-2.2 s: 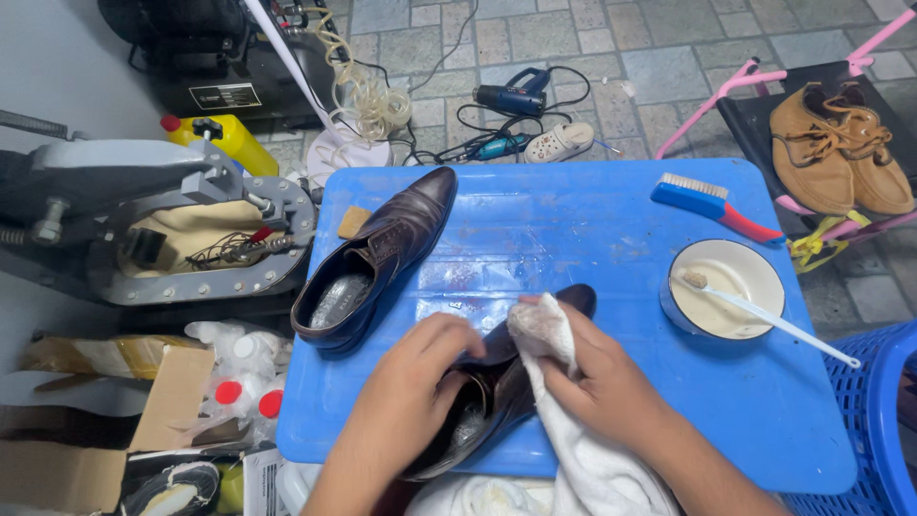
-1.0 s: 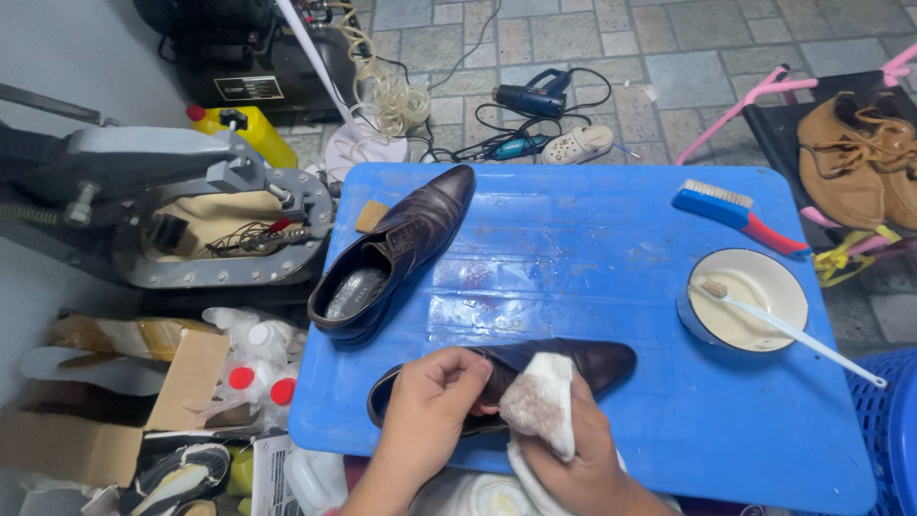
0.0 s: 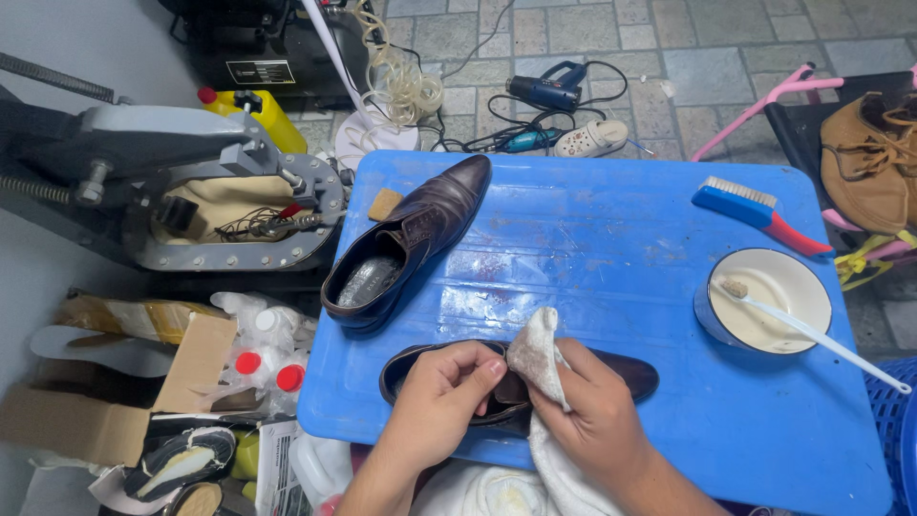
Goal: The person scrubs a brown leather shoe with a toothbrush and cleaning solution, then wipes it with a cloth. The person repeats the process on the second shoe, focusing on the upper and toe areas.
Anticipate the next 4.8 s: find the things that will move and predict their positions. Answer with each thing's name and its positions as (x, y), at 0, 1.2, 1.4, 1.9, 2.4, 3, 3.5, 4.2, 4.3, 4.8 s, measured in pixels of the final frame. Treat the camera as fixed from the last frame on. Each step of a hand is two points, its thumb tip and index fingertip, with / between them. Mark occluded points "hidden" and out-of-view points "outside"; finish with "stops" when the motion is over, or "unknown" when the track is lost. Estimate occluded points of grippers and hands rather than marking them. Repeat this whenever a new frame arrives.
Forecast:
stained white cloth: (552, 437) (557, 446) (544, 454) (555, 448) (547, 451) (553, 452) (551, 449) (559, 458) stops
left hand: (501, 365)/(508, 377) (498, 363)/(501, 382) (499, 365)/(502, 382) (502, 366)/(505, 382) (500, 364)/(505, 380) (504, 370)/(508, 384) (489, 385)/(497, 375) (490, 388)/(500, 380) (490, 388)/(500, 382) (490, 395)/(495, 387)
right hand: (528, 392)/(522, 363) (551, 416)/(527, 380) (536, 433)/(523, 401) (554, 413)/(533, 375) (533, 429)/(513, 380) (545, 423)/(519, 376) (537, 413)/(514, 357) (550, 437)/(523, 396) (544, 433)/(521, 390) (562, 432)/(528, 380)

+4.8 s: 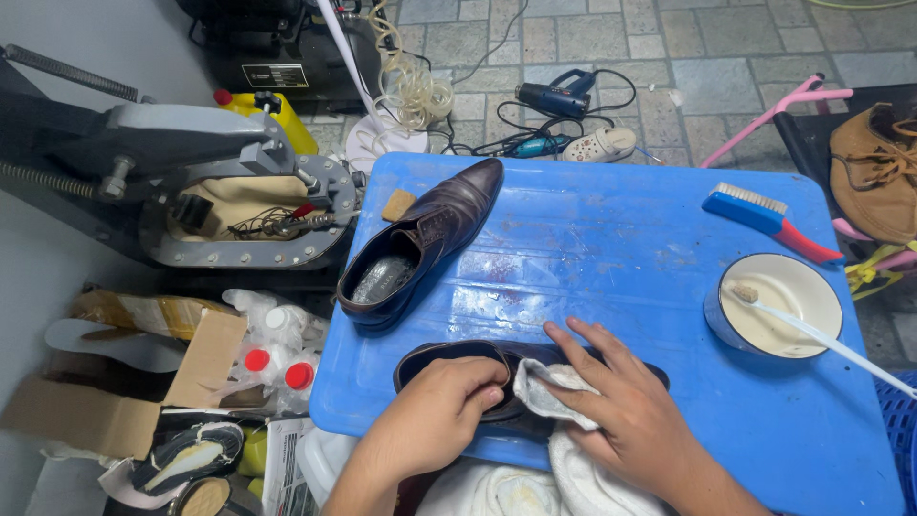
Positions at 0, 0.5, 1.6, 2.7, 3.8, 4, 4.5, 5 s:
dark brown leather shoe: (516, 378) (516, 369) (537, 381) (515, 349) (523, 348) (529, 351) (546, 362) (540, 344)
stained white cloth: (573, 456) (578, 453) (603, 449) (591, 428) (683, 414) stops
white toothbrush: (825, 340) (825, 340) (825, 340) (825, 340) (825, 340) (825, 340) (853, 328) (880, 334)
left hand: (501, 393)/(506, 385) (499, 392)/(502, 384) (530, 367)/(518, 343) (501, 401)/(517, 361) (518, 360)/(479, 328) (533, 353)/(497, 317) (547, 357)/(505, 332) (525, 340)/(510, 303)
right hand: (571, 431)/(538, 378) (566, 409)/(534, 381) (592, 392)/(585, 374) (546, 378)/(561, 357) (791, 375)/(826, 348) (885, 369)/outside (886, 352)/(885, 343) outside

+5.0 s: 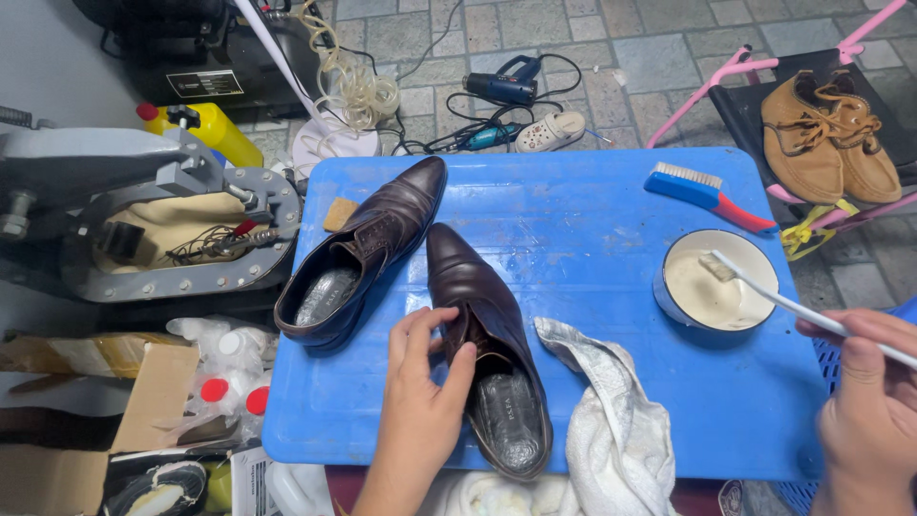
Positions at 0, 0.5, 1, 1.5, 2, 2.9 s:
white toothbrush: (810, 314) (845, 312) (796, 322) (772, 362) (819, 373) (547, 391)
left hand: (470, 346)/(453, 308) (492, 340)/(463, 303) (500, 356)/(465, 307) (501, 358)/(458, 303) (502, 355)/(457, 300) (478, 350)/(440, 301)
right hand: (856, 344)/(852, 340) (914, 349)/(895, 346) (816, 339)/(818, 339) (762, 401)/(770, 379) (824, 409)/(823, 390) (558, 419)/(568, 400)

